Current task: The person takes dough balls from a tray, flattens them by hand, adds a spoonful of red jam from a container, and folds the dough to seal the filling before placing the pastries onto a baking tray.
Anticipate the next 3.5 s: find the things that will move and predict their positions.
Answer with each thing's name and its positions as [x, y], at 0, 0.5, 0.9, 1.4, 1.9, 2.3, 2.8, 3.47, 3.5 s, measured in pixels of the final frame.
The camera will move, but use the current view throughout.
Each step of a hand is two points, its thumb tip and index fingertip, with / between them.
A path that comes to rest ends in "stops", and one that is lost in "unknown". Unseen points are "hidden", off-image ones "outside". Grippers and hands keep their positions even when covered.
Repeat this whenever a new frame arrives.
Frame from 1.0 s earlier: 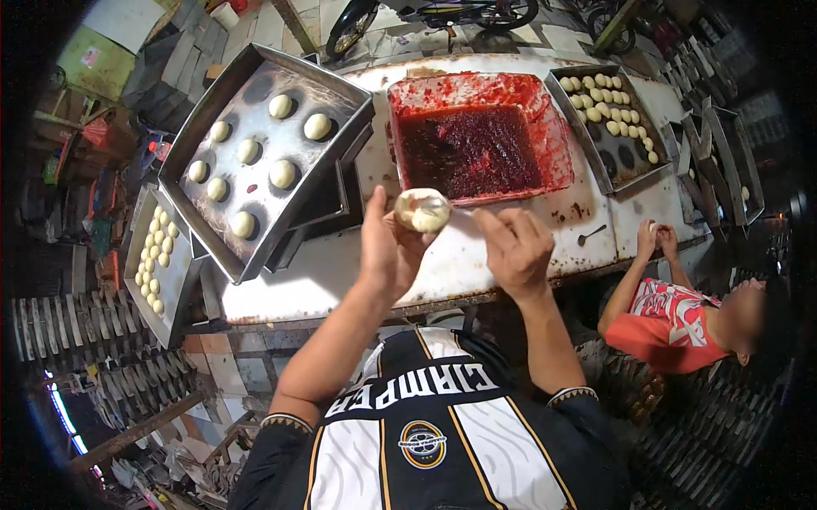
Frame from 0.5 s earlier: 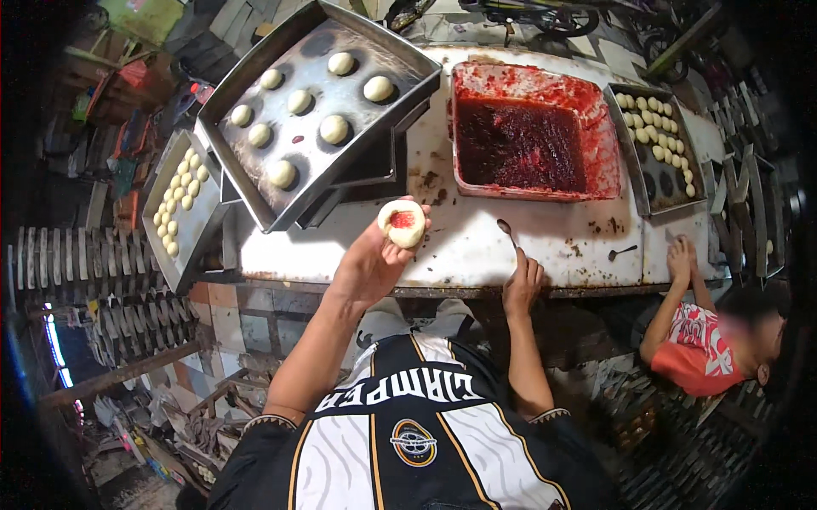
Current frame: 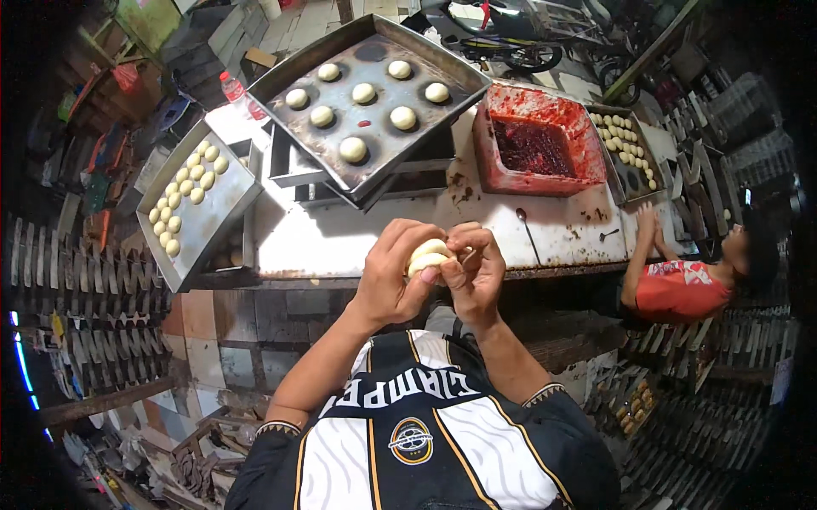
jam-filled dough ball: [429, 259] [367, 255] [370, 245] [381, 250] [390, 253] [396, 256] [370, 176] [329, 39] [329, 39]
plain dough ball: [197, 195] [197, 195] [197, 195] [197, 195] [201, 196] [197, 223] [250, 309] [296, 279] [300, 279]
left hand: [435, 261]/[438, 230] [355, 241]/[385, 225] [377, 235]/[378, 227] [218, 264]/[225, 259] [212, 199]/[205, 188] [190, 213]/[200, 214] [239, 302]/[244, 296] [310, 283]/[316, 278] [309, 285]/[315, 281]
right hand: [442, 265]/[454, 238] [363, 282]/[363, 261] [387, 239]/[380, 217] [373, 266]/[371, 260] [414, 254]/[420, 250] [380, 251]/[383, 254] [382, 36]/[362, 20] [414, 223]/[424, 227] [417, 251]/[431, 259]

